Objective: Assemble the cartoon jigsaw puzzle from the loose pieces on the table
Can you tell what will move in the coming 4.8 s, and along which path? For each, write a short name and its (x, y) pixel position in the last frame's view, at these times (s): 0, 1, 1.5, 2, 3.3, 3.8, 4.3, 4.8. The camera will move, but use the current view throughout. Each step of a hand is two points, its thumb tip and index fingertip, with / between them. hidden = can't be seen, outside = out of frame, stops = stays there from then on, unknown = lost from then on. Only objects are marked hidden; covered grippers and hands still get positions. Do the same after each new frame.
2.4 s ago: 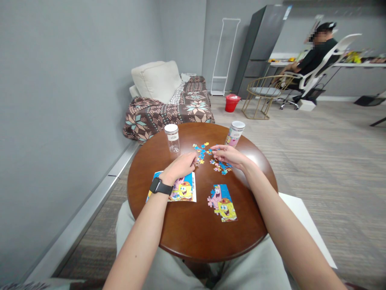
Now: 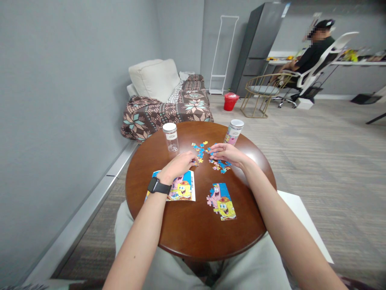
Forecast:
left hand: (193, 163)/(197, 164) (194, 163)/(195, 166) (196, 158)/(196, 156) (194, 154)/(192, 154) (196, 156)/(193, 155) (198, 157)/(194, 156) stops

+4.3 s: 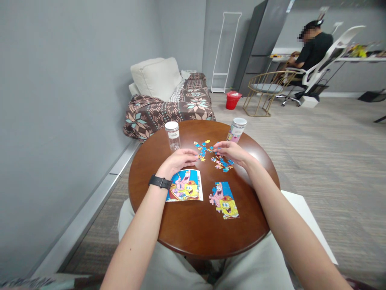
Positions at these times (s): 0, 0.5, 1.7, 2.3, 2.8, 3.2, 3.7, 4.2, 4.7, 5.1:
right hand: (215, 153)/(215, 148) (214, 152)/(216, 149) (213, 154)/(214, 151) (213, 158)/(212, 151) (210, 149)/(219, 157) (211, 149)/(219, 156) (212, 153)/(212, 151) (210, 157)/(210, 153) (211, 160)/(210, 158) (220, 169)/(221, 165)

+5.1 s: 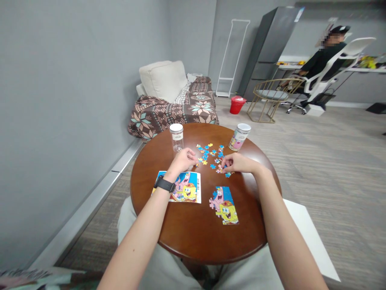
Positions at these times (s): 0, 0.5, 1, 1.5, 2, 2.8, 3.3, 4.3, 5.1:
pink and yellow puzzle piece: (219, 171) (219, 171) (215, 177) (216, 175) (217, 174) (218, 177) (219, 177) (219, 219) (220, 226)
left hand: (197, 164)/(194, 156) (198, 162)/(195, 158) (198, 160)/(195, 157) (205, 168)/(207, 165) (214, 174)/(217, 174) (215, 176)/(216, 179) (213, 175)/(216, 179) (217, 217)/(219, 221) (213, 216)/(220, 217)
right hand: (222, 174)/(223, 170) (221, 173)/(220, 170) (217, 178)/(218, 176) (217, 172)/(213, 174) (222, 167)/(218, 168) (222, 167)/(218, 168) (222, 166)/(219, 167) (220, 159)/(218, 160) (232, 219)/(228, 217)

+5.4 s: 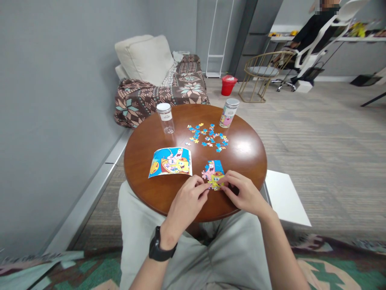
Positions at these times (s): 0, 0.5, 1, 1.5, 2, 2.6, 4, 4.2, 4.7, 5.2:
left hand: (207, 190)/(213, 188) (207, 189)/(212, 190) (207, 190)/(213, 191) (207, 190)/(213, 188) (206, 189)/(212, 187) (207, 189)/(212, 187) (205, 189)/(206, 190) (203, 187)/(206, 190) (202, 186)/(204, 186) (201, 187)/(203, 191)
right hand: (223, 186)/(219, 187) (223, 186)/(219, 188) (223, 186)/(219, 189) (223, 187)/(218, 189) (223, 186)/(218, 189) (222, 188)/(212, 189) (222, 187)/(216, 188) (222, 187)/(216, 189) (221, 186)/(217, 188) (211, 188)/(214, 192)

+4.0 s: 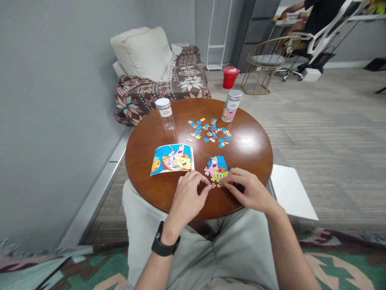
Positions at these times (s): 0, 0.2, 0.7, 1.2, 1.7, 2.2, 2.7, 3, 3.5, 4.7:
pink and yellow puzzle piece: (213, 185) (210, 185) (210, 184) (211, 186) (235, 154) hidden hidden hidden hidden (236, 151)
small pink puzzle piece: hidden hidden hidden hidden hidden hidden (213, 146) (214, 145) (212, 149) (209, 180)
right hand: (226, 184)/(220, 185) (226, 184)/(220, 186) (225, 183)/(220, 185) (215, 185)/(217, 189) (235, 152)/(237, 158) (213, 139)/(215, 140) (215, 146)/(215, 148) (216, 146)/(216, 146) (212, 150)/(213, 151) unknown

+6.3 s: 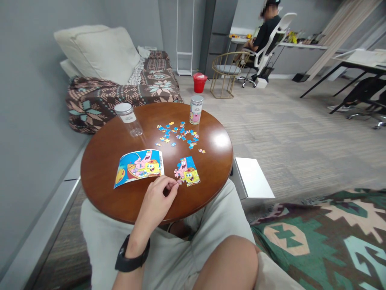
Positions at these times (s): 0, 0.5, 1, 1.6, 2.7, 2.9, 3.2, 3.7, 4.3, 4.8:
small pink puzzle piece: (179, 181) (179, 182) (177, 180) (174, 177) (168, 150) stops
pale pink puzzle piece: hidden hidden hidden hidden hidden hidden (191, 136) (176, 144) (177, 145) (179, 179)

